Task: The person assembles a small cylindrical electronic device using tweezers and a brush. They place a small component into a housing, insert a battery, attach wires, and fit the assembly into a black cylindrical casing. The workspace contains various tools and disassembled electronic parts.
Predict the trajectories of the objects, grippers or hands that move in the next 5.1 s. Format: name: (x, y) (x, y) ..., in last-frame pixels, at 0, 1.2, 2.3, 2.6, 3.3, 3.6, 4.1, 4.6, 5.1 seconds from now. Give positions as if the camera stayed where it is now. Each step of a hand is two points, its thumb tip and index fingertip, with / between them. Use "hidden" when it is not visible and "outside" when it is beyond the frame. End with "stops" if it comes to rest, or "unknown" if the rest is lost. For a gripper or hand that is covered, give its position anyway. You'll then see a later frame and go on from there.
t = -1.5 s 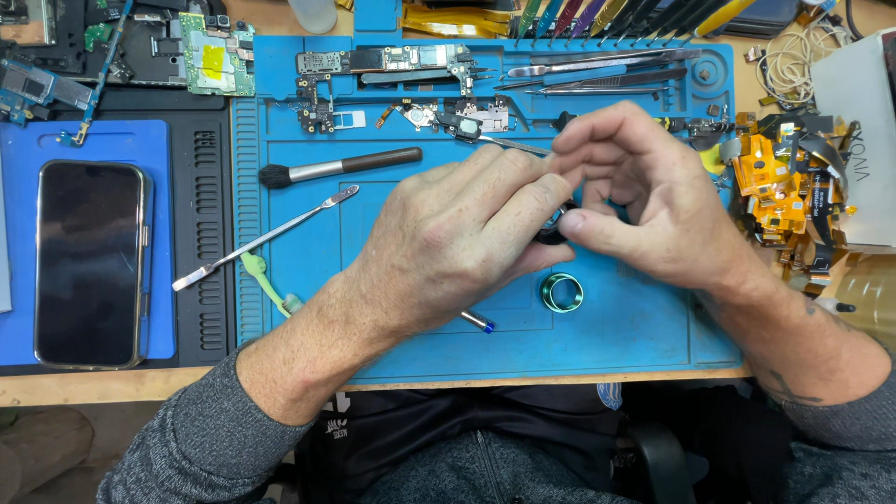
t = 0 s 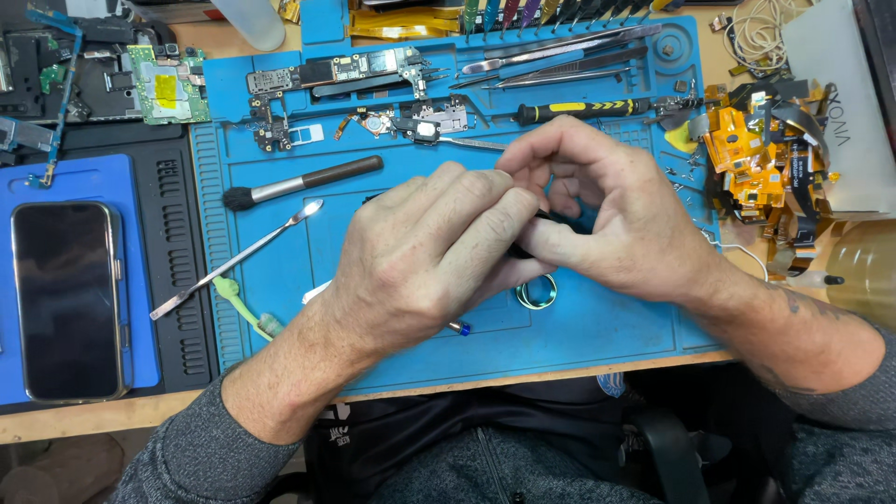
black ribbed lens cap: (543, 227) (678, 48) (545, 150) (535, 152) (524, 169) (524, 169) (533, 161) stops
black slotted cylindrical housing: hidden (485, 231) (464, 172) (458, 172) (475, 189) (475, 190) (447, 178) (464, 229) (471, 233)
left hand: (550, 268)/(526, 205) (495, 259)/(477, 181) (494, 203)/(485, 129) (499, 200)/(475, 131) (499, 208)/(485, 150) (499, 210)/(485, 151) (435, 210)/(447, 152) (489, 210)/(520, 178) (484, 213)/(533, 163)
right hand: (519, 218)/(504, 174) (727, 47)/(633, 20) (567, 175)/(544, 112) (550, 187)/(537, 114) (526, 204)/(514, 137) (527, 202)/(514, 138) (547, 194)/(533, 126) (553, 183)/(526, 127) (556, 182)/(519, 130)

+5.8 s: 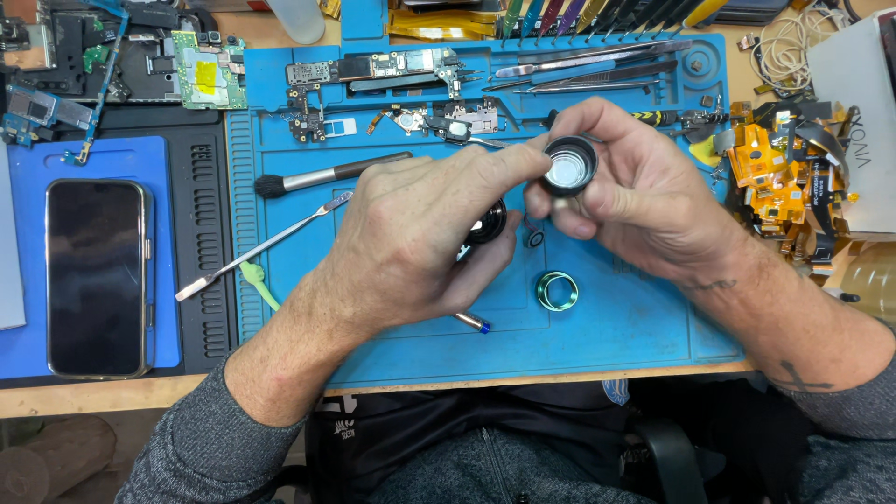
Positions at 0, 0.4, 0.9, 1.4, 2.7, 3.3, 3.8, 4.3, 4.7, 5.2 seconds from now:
black ribbed lens cap: (568, 164) (577, 162) (527, 171) (490, 185) (501, 185) stops
black slotted cylindrical housing: (483, 224) (478, 226) (428, 176) (428, 132) (549, 156) (560, 146) (573, 149) (560, 166) (551, 169) (546, 181)
green metal ring: (557, 291) (557, 291) (557, 291) (557, 291) (557, 291) (559, 285) (514, 154) (541, 173) (540, 176) (548, 180)
left hand: (505, 208)/(544, 166) (504, 208)/(539, 172) (482, 169)/(474, 126) (462, 157)/(453, 84) (465, 272)/(443, 219) (554, 287)/(540, 304) (520, 180)/(497, 144) (534, 194)/(530, 152) (533, 194)/(526, 160) (536, 208)/(534, 161)
right hand: (592, 195)/(557, 139) (596, 186)/(571, 126) (521, 187)/(515, 144) (482, 203)/(485, 187) (530, 181)/(560, 161) (578, 163)/(580, 160) (577, 190)/(598, 120) (574, 201)/(579, 115) (566, 206)/(556, 125) (588, 183)/(540, 144)

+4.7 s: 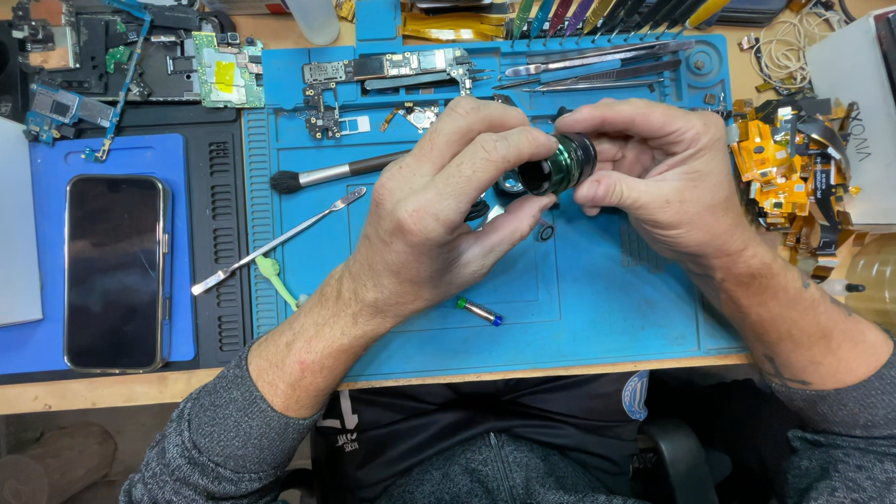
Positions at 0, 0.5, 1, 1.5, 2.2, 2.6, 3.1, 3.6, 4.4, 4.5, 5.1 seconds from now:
black slotted cylindrical housing: (563, 162) (563, 170) (564, 187) (575, 192) (554, 172) (555, 178) (556, 171) (631, 106) (617, 117) (620, 113) (595, 131)
green metal ring: (554, 167) (565, 171) (569, 187) (571, 191) (559, 170) (563, 179) (568, 170) (629, 120) (615, 128) (618, 124) (598, 135)
left hand: (550, 182)/(545, 147) (553, 196)/(552, 149) (564, 226)/(552, 166) (542, 214)/(555, 168) (535, 200)/(533, 153) (541, 201)/(532, 167) (540, 199)/(531, 157) (485, 169)/(480, 167) (489, 155)/(474, 154) (491, 151)/(478, 148) (510, 194)/(515, 152)
right hand: (579, 197)/(567, 121) (603, 171)/(553, 138) (617, 182)/(594, 221) (600, 209)/(600, 206) (554, 204)/(582, 132) (577, 212)/(568, 154) (553, 205)/(548, 140) (657, 117)/(602, 82) (634, 127)/(594, 96) (636, 128)/(599, 92) (589, 169)/(595, 92)

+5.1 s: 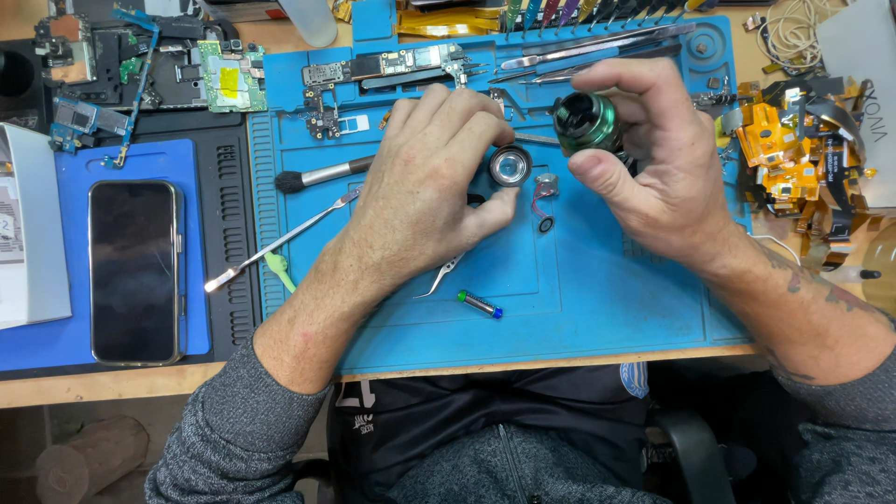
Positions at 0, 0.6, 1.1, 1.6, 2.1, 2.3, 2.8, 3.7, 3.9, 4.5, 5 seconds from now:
black slotted cylindrical housing: (582, 119) (577, 117) (553, 143) (551, 156) (552, 144) (563, 136) (577, 148) (581, 205) stops
green metal ring: (588, 123) (586, 115) (552, 143) (535, 157) (506, 144) (493, 133) (525, 251) (511, 249) stops
black flashlight tube with silver rim: (614, 163) (614, 163) (614, 163) (614, 163) (614, 163) (614, 163) (614, 163) (614, 163) (614, 163) (625, 167) (600, 139)
left hand: (503, 185)/(506, 143) (507, 179)/(509, 133) (535, 182)/(526, 111) (524, 181)/(524, 142) (489, 165)/(494, 132) (480, 158)/(480, 119) (510, 272)/(504, 236) (477, 138)/(463, 152) (443, 111)/(438, 132) (443, 108)/(436, 128) (452, 140)/(444, 148)
right hand: (577, 158)/(585, 79) (575, 144)/(593, 79) (537, 174)/(562, 113) (532, 197)/(564, 127) (540, 181)/(577, 113) (549, 168)/(581, 105) (574, 178)/(561, 128) (650, 75)/(614, 69) (663, 43)/(638, 50) (624, 194)/(635, 99) (665, 76)/(683, 10)

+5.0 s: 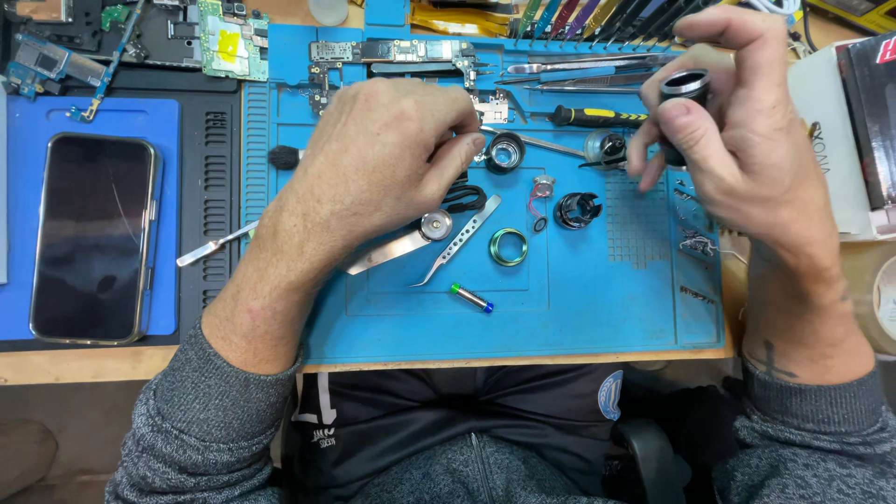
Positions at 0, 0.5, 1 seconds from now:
black flashlight tube with silver rim: (682, 112) (600, 136) (576, 145)
left hand: (464, 134)/(454, 142) (502, 173)/(493, 137) (513, 182)/(499, 122)
right hand: (668, 95)/(688, 38) (578, 151)/(572, 90) (576, 144)/(570, 116)

